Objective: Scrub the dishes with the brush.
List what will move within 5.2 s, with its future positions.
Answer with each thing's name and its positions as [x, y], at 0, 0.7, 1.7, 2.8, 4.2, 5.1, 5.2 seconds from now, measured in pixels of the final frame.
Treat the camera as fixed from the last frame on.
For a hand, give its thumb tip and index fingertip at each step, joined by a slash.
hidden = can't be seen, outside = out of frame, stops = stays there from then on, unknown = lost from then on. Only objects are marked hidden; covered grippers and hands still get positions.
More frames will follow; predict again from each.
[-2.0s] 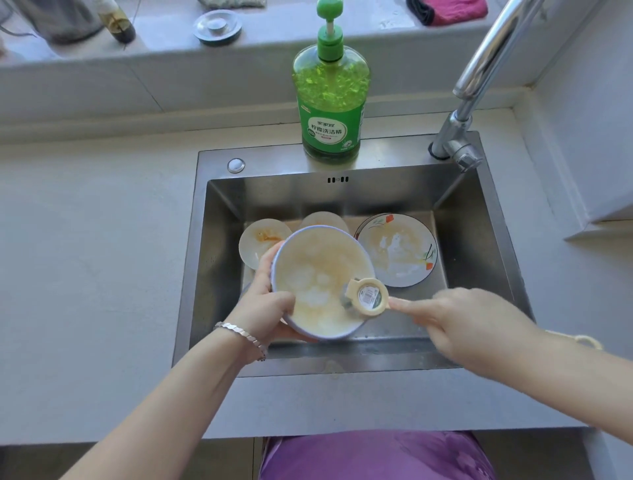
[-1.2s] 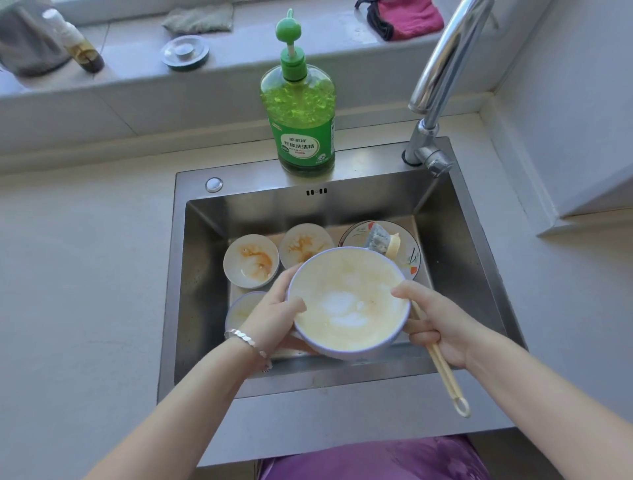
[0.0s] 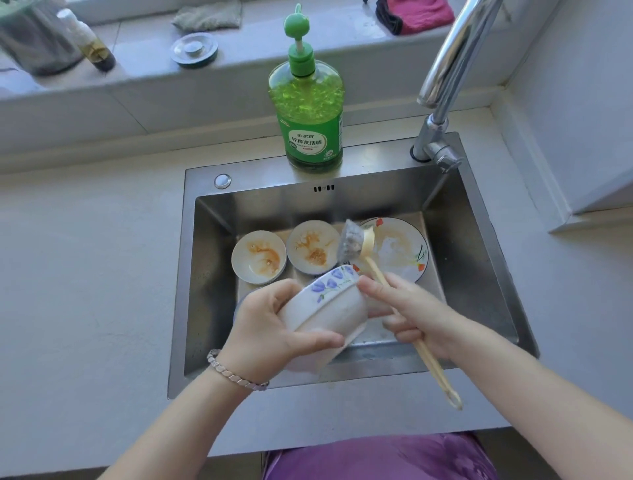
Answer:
long-handled dish brush: [386, 285] [402, 324] [386, 298] [376, 304] [409, 266] [394, 292] [386, 291]
white bowl with blue flowers: [324, 315] [345, 321] [306, 313] [298, 308] [344, 324] [316, 303] [311, 300]
left hand: [355, 346]/[313, 312] [355, 336]/[347, 290] [302, 285]/[289, 274] [298, 273]/[286, 284] [313, 284]/[309, 310] [326, 291]/[310, 290] [321, 285]/[304, 282]
right hand: [358, 276]/[352, 282] [363, 287]/[353, 327] [389, 301]/[365, 279] [379, 312]/[361, 287] [377, 335]/[379, 322] [401, 305]/[380, 278] [394, 308]/[374, 281]

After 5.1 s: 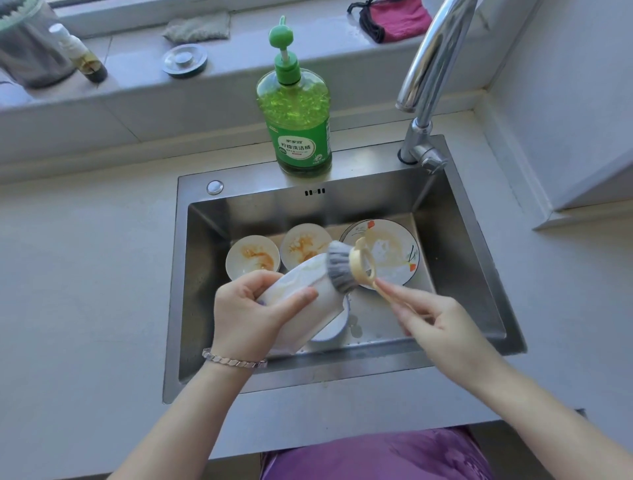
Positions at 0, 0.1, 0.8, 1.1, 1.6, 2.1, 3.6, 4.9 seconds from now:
long-handled dish brush: [380, 289] [372, 288] [371, 273] [356, 287] [364, 291] [349, 297] [371, 297] [448, 252]
white bowl with blue flowers: [304, 302] [299, 299] [292, 272] [294, 247] [298, 231] [291, 226] [307, 260] [375, 244]
left hand: [315, 290]/[297, 289] [309, 284]/[292, 282] [287, 240]/[274, 248] [276, 202]/[270, 219] [300, 212]/[288, 217] [292, 215]/[274, 212] [305, 252]/[297, 228] [378, 265]/[382, 258]
right hand: [387, 302]/[366, 276] [380, 305]/[360, 280] [376, 276]/[360, 256] [358, 290]/[346, 273] [365, 296]/[359, 269] [352, 305]/[339, 281] [374, 305]/[362, 282] [453, 256]/[441, 243]

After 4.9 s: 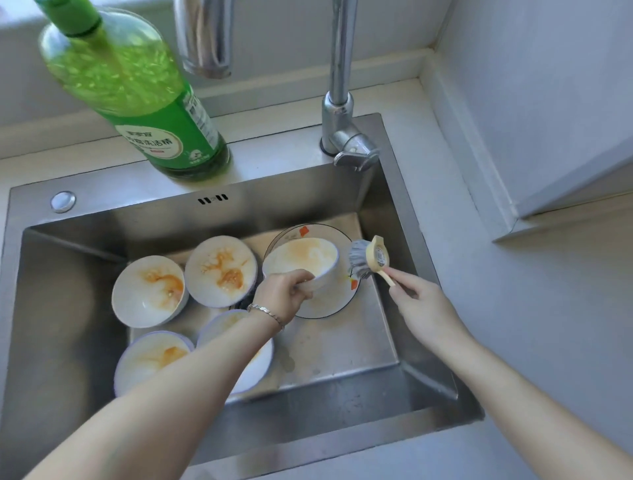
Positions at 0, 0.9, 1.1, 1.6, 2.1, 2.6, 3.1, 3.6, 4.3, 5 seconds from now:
long-handled dish brush: [386, 277] [338, 297] [296, 320] [280, 331] [267, 348] [213, 329] [152, 407] outside [146, 446] [110, 463]
white bowl with blue flowers: [301, 263] [304, 277] stops
white bowl with blue flowers: [237, 351] [237, 351] [237, 351] [240, 354] [183, 385] [62, 459] [74, 450] [76, 459] [21, 467] outside
left hand: [305, 291]/[311, 281] [254, 323]/[254, 309] [198, 346]/[188, 324] [206, 332]/[212, 335] [127, 385]/[132, 342] outside/[26, 370] outside/[22, 386] outside/[30, 384] outside outside/[37, 408]
right hand: [392, 284]/[377, 264] [342, 303]/[326, 283] [298, 325]/[283, 308] [285, 336]/[270, 317] [236, 368]/[246, 312] [217, 343]/[184, 296] [177, 413]/[125, 386] outside/[81, 467] [202, 431]/[123, 413] [142, 457]/[103, 443]

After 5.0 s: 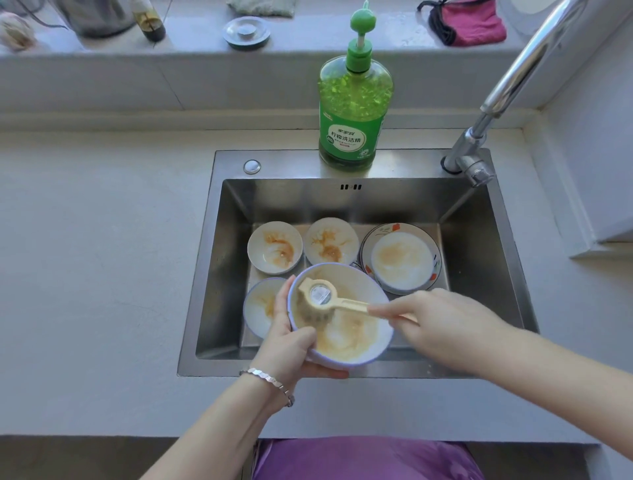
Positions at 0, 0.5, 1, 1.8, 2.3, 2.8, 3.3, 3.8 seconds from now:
long-handled dish brush: [361, 307] [358, 333] [396, 293] [387, 321] [369, 324] [353, 284] [355, 312] [379, 328]
white bowl with blue flowers: [340, 315] [328, 303] [333, 315] [326, 297] [331, 282] [346, 285] [345, 301] [327, 297]
left hand: [314, 343]/[311, 272] [302, 337]/[301, 265] [300, 341]/[310, 281] [299, 319]/[302, 250] [305, 305]/[300, 234] [314, 327]/[310, 245] [301, 337]/[312, 254] [284, 322]/[301, 248]
right hand: [385, 304]/[354, 297] [381, 336]/[348, 332] [463, 330]/[410, 310] [412, 321]/[363, 301] [390, 319]/[352, 310] [367, 303]/[344, 284] [375, 318]/[344, 305] [403, 330]/[372, 319]

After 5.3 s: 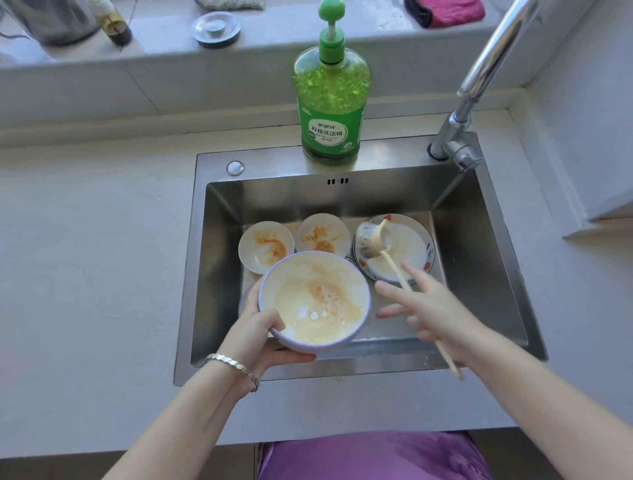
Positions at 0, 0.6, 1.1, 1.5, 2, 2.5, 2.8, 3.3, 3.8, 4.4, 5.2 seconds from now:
long-handled dish brush: [400, 276] [404, 302] [384, 284] [369, 306] [365, 298] [370, 289] [365, 277] [351, 304] [337, 274] [358, 294] [400, 308]
white bowl with blue flowers: [315, 300] [352, 286] [316, 298] [305, 300] [304, 292] [313, 303] [313, 303] [296, 286] [284, 265] [289, 253] [321, 272]
left hand: [285, 327]/[288, 274] [376, 333]/[343, 326] [317, 281]/[305, 294] [301, 277]/[291, 277] [296, 260]/[287, 261] [313, 296]/[301, 273] [312, 297]/[297, 269] [300, 277]/[279, 258] [279, 253]/[260, 240] [276, 245]/[257, 233] [297, 273]/[293, 236]
right hand: [374, 284]/[391, 254] [379, 291]/[381, 296] [398, 310]/[377, 279] [391, 322]/[370, 293] [382, 322]/[358, 291] [387, 313]/[357, 284] [376, 296]/[337, 262] [345, 301]/[318, 273] [334, 280]/[315, 250] [354, 292]/[349, 264] [377, 283]/[362, 269]

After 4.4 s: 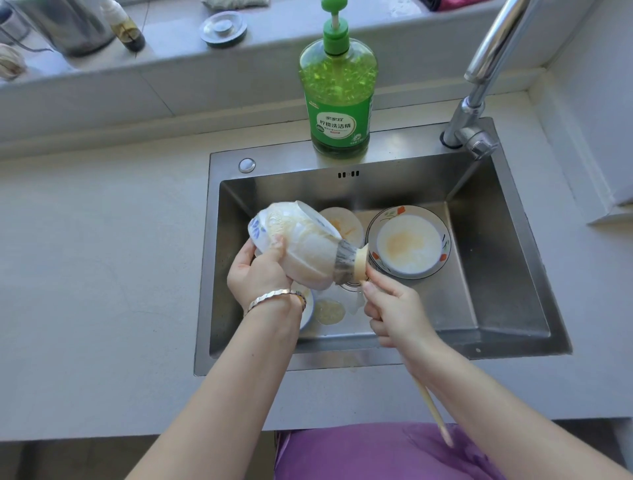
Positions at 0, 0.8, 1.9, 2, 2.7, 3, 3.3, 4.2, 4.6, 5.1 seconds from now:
long-handled dish brush: [368, 285] [412, 299] [375, 283] [365, 301] [367, 297] [401, 291] [443, 273] [426, 282] [405, 264] [399, 257]
white bowl with blue flowers: [297, 244] [321, 263] [317, 292] [307, 288] [306, 281] [326, 277] [352, 293] [351, 313] [355, 322] [355, 322]
left hand: [285, 238]/[267, 227] [304, 265]/[300, 228] [302, 278]/[293, 247] [296, 272]/[285, 242] [292, 265]/[282, 238] [322, 265]/[312, 235] [349, 292]/[354, 277] [360, 328]/[360, 319] [321, 255]/[313, 259] [320, 264]/[317, 245]
right hand: [364, 283]/[358, 255] [388, 274]/[372, 261] [371, 284]/[362, 252] [356, 304]/[343, 280] [361, 303]/[354, 269] [399, 297]/[388, 276] [443, 277]/[432, 260] [420, 281]/[408, 266] [401, 265]/[389, 252] [396, 258]/[384, 244]

